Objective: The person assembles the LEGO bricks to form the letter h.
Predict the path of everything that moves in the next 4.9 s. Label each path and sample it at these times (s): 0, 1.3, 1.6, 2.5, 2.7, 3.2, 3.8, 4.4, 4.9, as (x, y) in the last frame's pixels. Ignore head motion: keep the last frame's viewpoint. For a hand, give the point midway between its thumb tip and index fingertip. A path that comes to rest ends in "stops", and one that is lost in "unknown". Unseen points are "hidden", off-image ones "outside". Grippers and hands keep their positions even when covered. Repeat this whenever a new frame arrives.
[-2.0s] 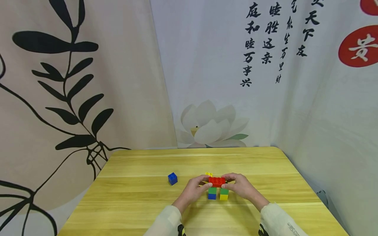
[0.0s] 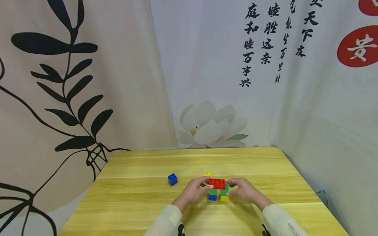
long red brick: (217, 184) (217, 184) (216, 183) (195, 185) stops
green and blue brick stack: (213, 195) (213, 195) (212, 195) (191, 196) stops
green and yellow brick stack: (225, 194) (225, 194) (224, 194) (203, 195) stops
left hand: (209, 182) (210, 183) (209, 183) (188, 184) (188, 184) (187, 184) (177, 181) (165, 174) (168, 178)
right hand: (221, 189) (219, 184) (217, 183) (196, 185) (198, 185) stops

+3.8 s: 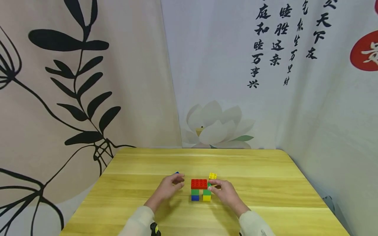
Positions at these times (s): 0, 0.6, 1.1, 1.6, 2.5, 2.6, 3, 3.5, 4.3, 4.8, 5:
blue square brick: (177, 173) (177, 173) (177, 177) (176, 177) (182, 167) (185, 167) (191, 169) (194, 176) stops
left hand: (181, 179) (170, 172) (173, 176) (172, 177) (177, 165) (180, 165) (187, 167) (190, 174) stops

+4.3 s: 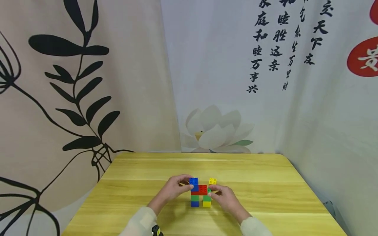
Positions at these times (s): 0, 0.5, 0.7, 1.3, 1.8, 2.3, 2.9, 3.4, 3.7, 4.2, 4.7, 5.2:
yellow square brick: (213, 182) (213, 182) (213, 182) (213, 182) (213, 182) (213, 182) (213, 182) (215, 182) (217, 176) (206, 168) (199, 171) (195, 177)
right hand: (204, 191) (204, 191) (204, 191) (204, 191) (204, 190) (216, 183) (211, 182) (213, 181) (215, 175) (204, 167) (197, 169) (193, 174)

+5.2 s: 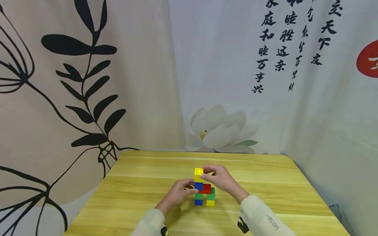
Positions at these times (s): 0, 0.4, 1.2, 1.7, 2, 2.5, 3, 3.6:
right hand: (197, 172) (196, 173) (196, 175) (199, 177) (211, 179) (208, 190) stops

